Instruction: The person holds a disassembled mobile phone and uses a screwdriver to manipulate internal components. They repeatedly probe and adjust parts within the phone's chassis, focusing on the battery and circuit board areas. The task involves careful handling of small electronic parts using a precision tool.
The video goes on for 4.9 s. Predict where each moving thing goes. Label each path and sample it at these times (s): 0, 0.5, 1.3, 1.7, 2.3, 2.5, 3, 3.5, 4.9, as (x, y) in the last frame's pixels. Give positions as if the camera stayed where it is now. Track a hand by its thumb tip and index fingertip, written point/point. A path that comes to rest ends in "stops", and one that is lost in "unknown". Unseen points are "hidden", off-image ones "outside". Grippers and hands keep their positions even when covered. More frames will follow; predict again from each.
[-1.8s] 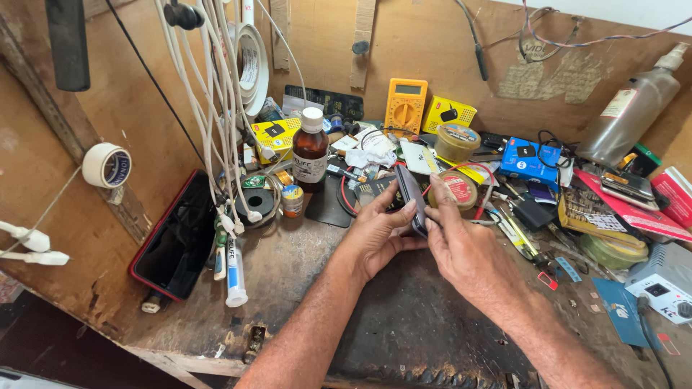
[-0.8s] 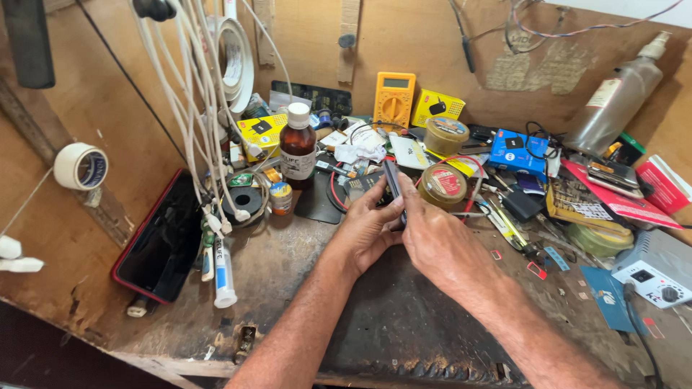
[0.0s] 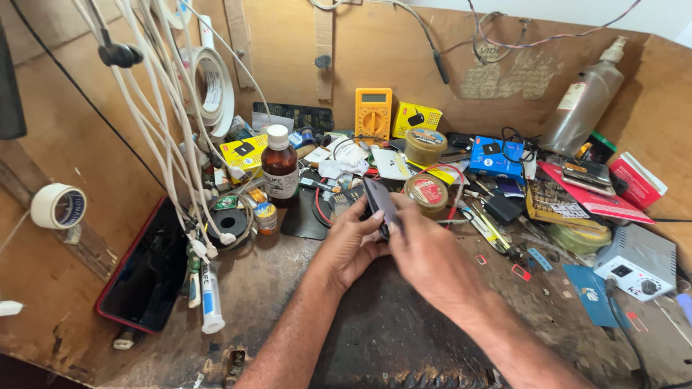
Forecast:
black mobile phone body: (377, 210) (386, 217) (389, 224) (387, 221) (377, 207) (379, 207) (382, 209) (386, 210) (395, 211)
left hand: (383, 211)/(384, 187) (382, 217)/(376, 188) (383, 218)/(375, 193) (381, 216)/(375, 193) (363, 206)/(375, 190) (363, 205)/(376, 186) (366, 205)/(379, 186) (369, 207)/(375, 185) (399, 241)/(376, 198)
right hand: (396, 230)/(397, 200) (404, 241)/(403, 215) (419, 243)/(412, 218) (412, 244)/(407, 219) (403, 227)/(399, 213) (395, 228)/(393, 213) (395, 229)/(393, 216) (399, 218)/(418, 178) (408, 203)/(411, 178)

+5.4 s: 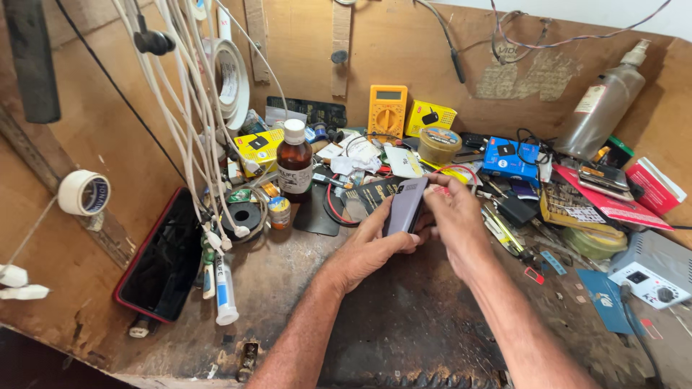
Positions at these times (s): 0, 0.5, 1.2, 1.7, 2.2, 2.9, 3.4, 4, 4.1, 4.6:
black mobile phone body: (409, 211) (408, 208) (406, 209) (397, 211) (393, 211) (390, 212) (389, 211) (394, 217) stops
left hand: (412, 243)/(401, 199) (409, 239)/(392, 196) (409, 237)/(398, 199) (405, 222)/(401, 195) (376, 205)/(390, 186) (391, 210)/(373, 181) (392, 210)/(374, 180) (395, 210)/(377, 184) (394, 210)/(376, 184) (390, 214)/(378, 182)
right hand: (428, 192)/(425, 181) (418, 205)/(420, 177) (424, 195)/(425, 177) (417, 223)/(415, 201) (382, 251)/(390, 213) (403, 245)/(403, 218) (408, 247)/(411, 213) (410, 242)/(413, 210) (413, 243)/(414, 210) (399, 244)/(409, 202)

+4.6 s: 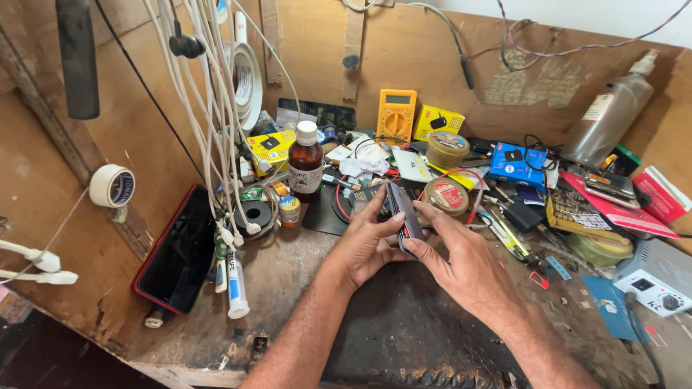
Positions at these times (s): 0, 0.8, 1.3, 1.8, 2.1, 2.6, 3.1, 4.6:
black mobile phone body: (401, 221) (406, 227) (397, 211) (404, 214) (428, 210) (421, 220) (420, 222) (411, 227)
purple-grey phone back cover: (407, 213) (410, 214) (402, 206) (409, 206) (427, 207) (411, 220) (408, 221) (390, 244)
red phone battery: (404, 230) (409, 229) hidden hidden hidden (426, 232) (423, 233) (415, 231)
left hand: (399, 216)/(387, 185) (400, 217)/(389, 193) (390, 202)/(390, 180) (396, 209)/(396, 181) (409, 205)/(394, 185) (422, 217)/(388, 183) (418, 217)/(388, 183) (401, 206)/(406, 200)
right hand: (408, 245)/(418, 205) (420, 240)/(423, 214) (444, 237)/(432, 228) (438, 235)/(425, 226) (452, 235)/(451, 213) (434, 250)/(436, 225) (431, 252)/(433, 229) (413, 234)/(425, 195)

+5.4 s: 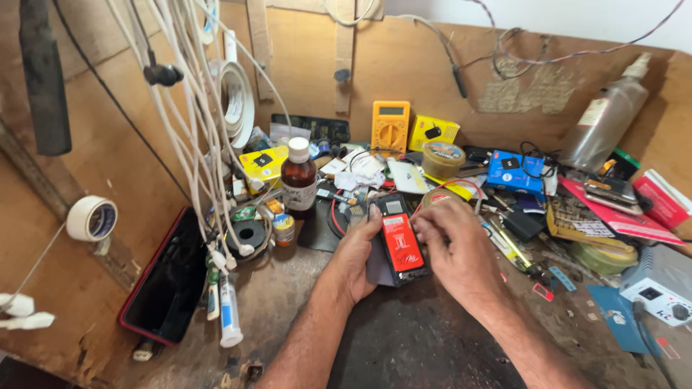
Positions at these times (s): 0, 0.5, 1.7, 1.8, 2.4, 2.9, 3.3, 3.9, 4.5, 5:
black mobile phone body: (399, 238) (401, 241) (401, 246) (402, 245) (396, 240) (392, 230) (413, 246) (461, 230) (458, 231) (443, 237)
purple-grey phone back cover: (378, 260) (379, 261) (377, 265) (378, 265) (376, 264) (372, 255) (388, 265) (373, 220) (359, 179) (371, 178)
red phone battery: (402, 242) (404, 248) (403, 251) (403, 250) (462, 243) (419, 277) (420, 296) (401, 247) (382, 201) hidden
left hand: (374, 205)/(403, 212) (376, 209)/(403, 211) (377, 207)/(402, 216) (376, 207)/(403, 215) (365, 202)/(403, 214) (375, 202)/(392, 207) (386, 204)/(400, 228) (425, 283)/(397, 241) (361, 187)/(345, 183) (360, 196)/(344, 176)
right hand: (419, 222)/(422, 219) (407, 218)/(406, 213) (393, 206)/(404, 211) (393, 202)/(403, 207) (475, 214)/(472, 212) (428, 242)/(426, 241) (426, 234)/(417, 228) (479, 223)/(470, 222) (475, 225)/(468, 223) (458, 229)/(450, 228)

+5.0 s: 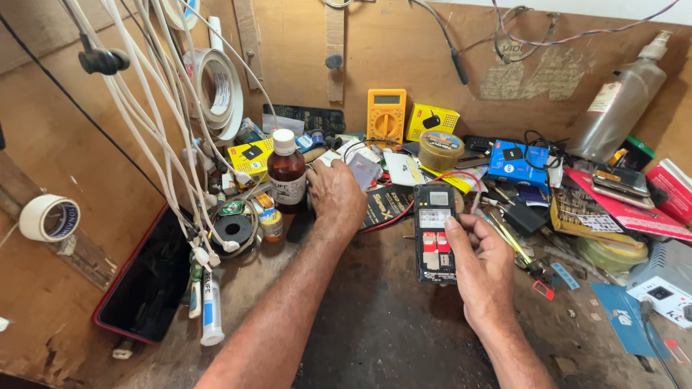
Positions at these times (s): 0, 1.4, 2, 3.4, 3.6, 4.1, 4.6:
black mobile phone body: (436, 233) (385, 230) (384, 232) (383, 232) (382, 232) (381, 230) (380, 224)
purple-grey phone back cover: (363, 171) (339, 192) stops
left hand: (351, 190)/(335, 170) (361, 208)/(385, 201) (363, 210)/(386, 200) (363, 209)/(385, 201) (362, 209)/(384, 201) (358, 206)/(384, 203) (358, 201)/(384, 199)
right hand: (452, 225)/(444, 224) (404, 253)/(412, 250) (400, 253)/(407, 251) (398, 253)/(409, 248) (401, 253)/(409, 245) (395, 253)/(404, 242) (401, 242)/(405, 230)

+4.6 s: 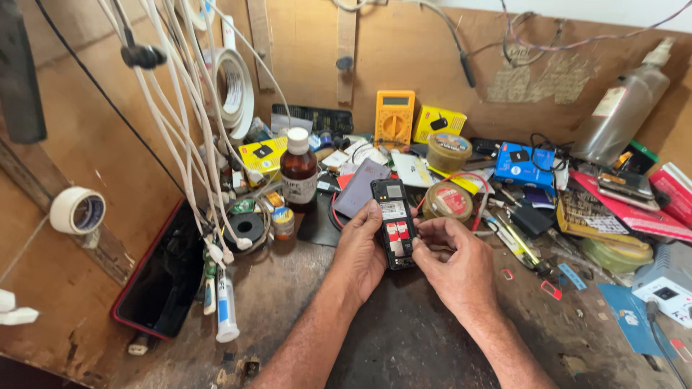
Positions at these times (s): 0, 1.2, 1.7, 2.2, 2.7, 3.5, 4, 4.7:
black mobile phone body: (395, 224) (395, 194) (379, 192) (386, 189) (435, 173) (414, 181) (386, 189) (381, 193)
left hand: (373, 200)/(398, 199) (373, 176)/(396, 177) (360, 184)/(386, 177) (367, 185)/(390, 177) (377, 160)/(379, 166) (375, 149)/(393, 161) (358, 180)/(387, 170) (358, 184)/(381, 176)
right hand: (416, 242)/(420, 230) (412, 213)/(420, 207) (401, 216)/(406, 202) (410, 209)/(411, 196) (471, 188)/(462, 182) (453, 193)/(443, 186) (423, 206)/(424, 202) (410, 216)/(406, 208)

